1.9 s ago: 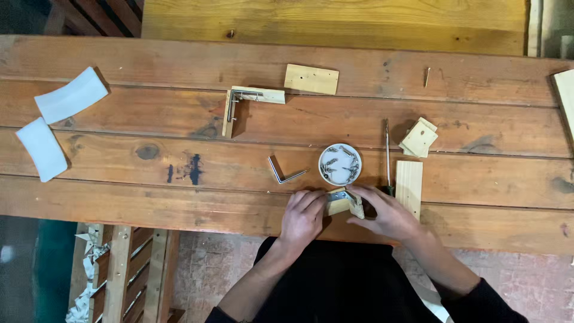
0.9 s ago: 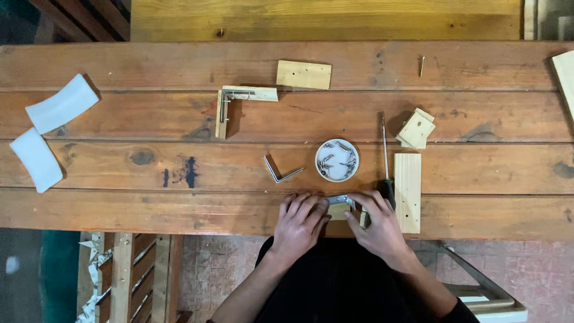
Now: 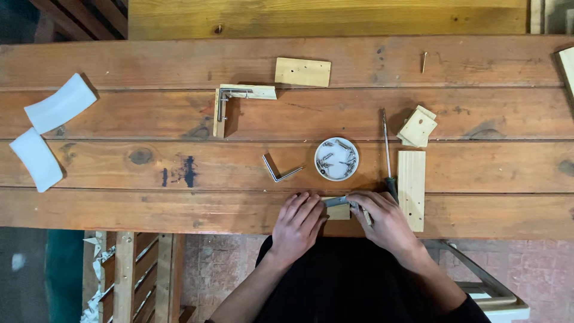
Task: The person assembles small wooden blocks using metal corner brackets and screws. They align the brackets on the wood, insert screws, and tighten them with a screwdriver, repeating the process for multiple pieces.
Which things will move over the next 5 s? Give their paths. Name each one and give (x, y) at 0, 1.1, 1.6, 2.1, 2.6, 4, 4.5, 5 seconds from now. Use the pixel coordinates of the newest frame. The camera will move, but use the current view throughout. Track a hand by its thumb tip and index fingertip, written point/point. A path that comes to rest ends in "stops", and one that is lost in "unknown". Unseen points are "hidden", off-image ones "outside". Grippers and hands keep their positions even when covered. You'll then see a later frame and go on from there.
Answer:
small square wooden block with edge holes: (365, 214) (366, 214) (366, 215) (382, 214) (364, 210) (355, 213) stops
left hand: (328, 215)/(325, 202) (328, 217)/(326, 205) (344, 225)/(336, 208) (339, 224)/(341, 203) (337, 225)/(340, 203) stops
right hand: (352, 208)/(347, 199) (352, 209)/(347, 201) (351, 209)/(348, 201) (384, 220)/(376, 195) (351, 223)/(361, 193) (350, 228)/(358, 194) (351, 230)/(354, 196) (353, 207)/(357, 197)

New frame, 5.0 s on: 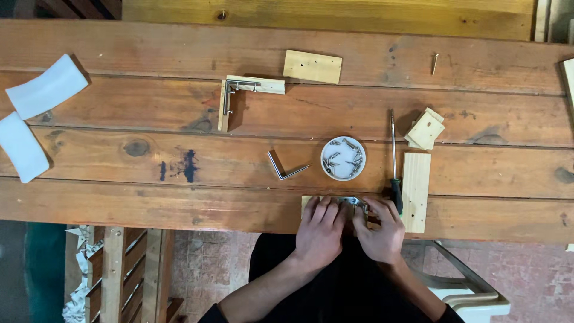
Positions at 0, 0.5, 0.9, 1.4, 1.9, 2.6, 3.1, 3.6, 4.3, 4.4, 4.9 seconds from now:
metal corner bracket: (352, 200) (361, 201) (365, 203) (366, 203) (367, 204) (369, 205) (369, 204) (349, 202) stops
small square wooden block with edge holes: (363, 213) (370, 212) (374, 215) (375, 216) (375, 214) (376, 214) (376, 213) (354, 212) stops
left hand: (340, 226)/(344, 206) (338, 228)/(347, 206) (360, 213)/(353, 185) (361, 205)/(362, 194) (362, 203)/(360, 200) (364, 201)/(360, 200) (364, 201)/(359, 199) (346, 201)/(342, 197) (349, 205)/(345, 200) stops
right hand: (359, 208)/(364, 198) (376, 207)/(380, 194) (380, 207)/(382, 197) (379, 212)/(383, 199) (381, 215)/(386, 200) (385, 212)/(385, 198) (383, 210)/(383, 198) (367, 208)/(364, 195) (358, 209)/(358, 199) stops

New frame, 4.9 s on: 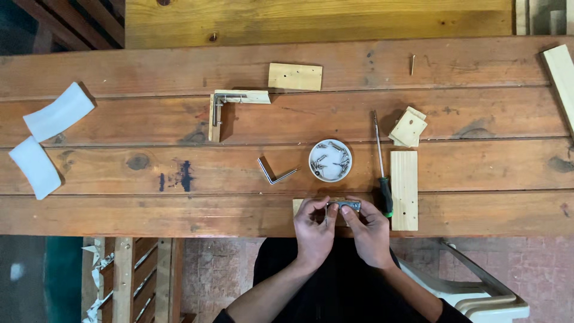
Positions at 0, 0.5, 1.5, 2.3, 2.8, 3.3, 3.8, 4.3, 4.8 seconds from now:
metal corner bracket: (340, 205) (345, 206) (344, 199) (344, 200) (342, 199) (358, 207) (352, 198) (352, 199) (335, 208)
longer rectangular wooden block: (317, 210) (317, 210) (323, 210) (323, 210) (323, 210) (334, 207) (331, 206) (321, 208) (311, 200)
small square wooden block with edge holes: (344, 212) (356, 215) (358, 208) (357, 209) (356, 209) (369, 223) (367, 212) (369, 210) (340, 219)
left hand: (336, 205)/(331, 203) (340, 217)/(333, 200) (326, 219)/(327, 209) (325, 219)/(326, 208) (328, 217)/(322, 207) (320, 216)/(323, 216) (333, 215)/(325, 212) (324, 218)/(317, 204) (327, 219)/(327, 202)
right hand: (345, 209)/(345, 198) (355, 207)/(357, 201) (353, 205)/(358, 201) (353, 206)/(358, 201) (352, 207)/(357, 202) (366, 225)/(380, 227) (362, 209)/(372, 203) (361, 205)/(367, 197) (342, 214)/(342, 203)

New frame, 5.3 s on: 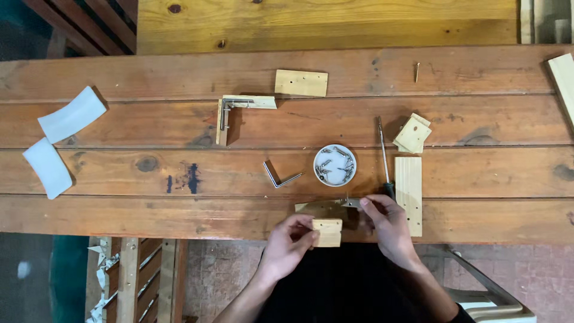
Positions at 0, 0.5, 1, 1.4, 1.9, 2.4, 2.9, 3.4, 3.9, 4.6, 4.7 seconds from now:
metal corner bracket: (351, 203) (344, 210) (340, 215) (355, 213) (387, 205) (404, 205) (411, 203) (412, 200) (401, 199) (360, 233) (363, 232)
small square wooden block with edge holes: (327, 232) (319, 191) (323, 202) (350, 189) (402, 176) (442, 192) stops
small square wooden block with a knot: (413, 135) (413, 135) (413, 135) (413, 135) (413, 135) (413, 135) (420, 143) (408, 170) stops
medium wooden block with drilled holes: hidden hidden hidden hidden hidden hidden (406, 126) (408, 130) (409, 156) (326, 200) (322, 197)
left hand: (317, 235)/(316, 222) (308, 191)/(303, 178) (314, 202)/(315, 190) (339, 192)/(338, 178) (395, 177)/(394, 163) (406, 140)/(395, 126) (413, 165)/(403, 139) (421, 147)/(404, 126) (404, 169)/(401, 139) (320, 198)/(315, 196) (316, 199)/(312, 190)
right hand: (364, 201)/(363, 199) (363, 207)/(363, 207) (356, 210)/(355, 207) (372, 208)/(371, 205) (406, 200)/(403, 197) (423, 200)/(420, 198) (429, 200)/(426, 199) (431, 196)/(429, 195) (424, 194)/(422, 191) (362, 209)/(360, 206) (360, 204)/(354, 201)

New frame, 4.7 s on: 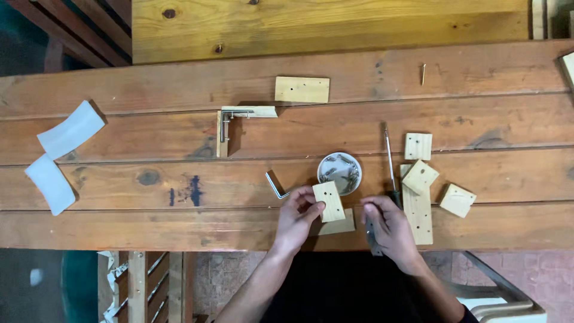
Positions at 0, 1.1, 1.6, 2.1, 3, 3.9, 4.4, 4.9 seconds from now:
metal corner bracket: (371, 235) (384, 221) (377, 223) (365, 256) (385, 235) (366, 219) (360, 218) (355, 210)
longer rectangular wooden block: (332, 223) (328, 215) (326, 215) (320, 218) stops
medium wooden block with drilled holes: (328, 201) (368, 208) (361, 213) (356, 210) (370, 199) (348, 211) (350, 207) (345, 204)
left hand: (322, 203)/(317, 194) (331, 215)/(328, 202) (338, 224)/(335, 202) (339, 207)/(340, 189) (350, 197)/(355, 182) (335, 205)/(340, 208) (345, 216)/(345, 204) (337, 210)/(337, 198)
right hand: (367, 207)/(361, 203) (367, 213)/(382, 220) (357, 220)/(374, 223) (356, 227)/(355, 210) (375, 207)/(380, 201) (382, 211)/(381, 207) (361, 224)/(361, 210) (358, 218)/(361, 199)

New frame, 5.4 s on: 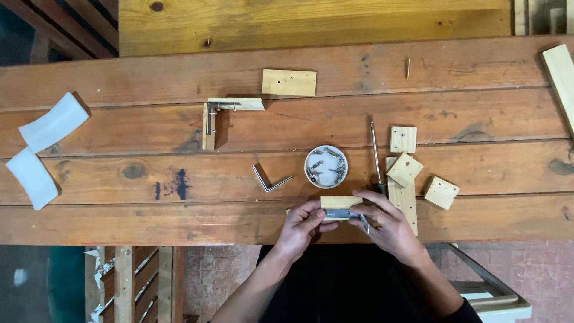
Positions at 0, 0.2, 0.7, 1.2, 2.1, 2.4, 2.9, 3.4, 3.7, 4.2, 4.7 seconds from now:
metal corner bracket: (348, 214) (348, 214) (350, 214) (348, 212) (349, 210) (345, 213) (345, 213) (341, 212) (339, 202) (334, 201) (330, 198)
medium wooden block with drilled holes: (342, 206) (342, 206) (341, 206) (337, 204) (363, 201) (360, 205) (359, 205) (360, 211) (359, 211) (354, 211) (347, 208)
left hand: (324, 209)/(333, 202) (323, 210)/(332, 202) (332, 217)/(334, 202) (325, 212)/(327, 199) (336, 199)/(338, 185) (341, 212)/(342, 203) (339, 215)/(344, 209) (317, 206)/(323, 196) (307, 216)/(309, 203) (308, 214)/(312, 204) (307, 214)/(310, 210)
right hand: (348, 219)/(347, 208) (350, 218)/(347, 209) (350, 216)/(348, 207) (348, 216)/(350, 184) (355, 210)/(361, 195) (351, 213)/(357, 200) (350, 214)/(353, 200) (351, 210)/(367, 209) (349, 205)/(368, 210) (343, 203)/(360, 210) (338, 201)/(352, 209)

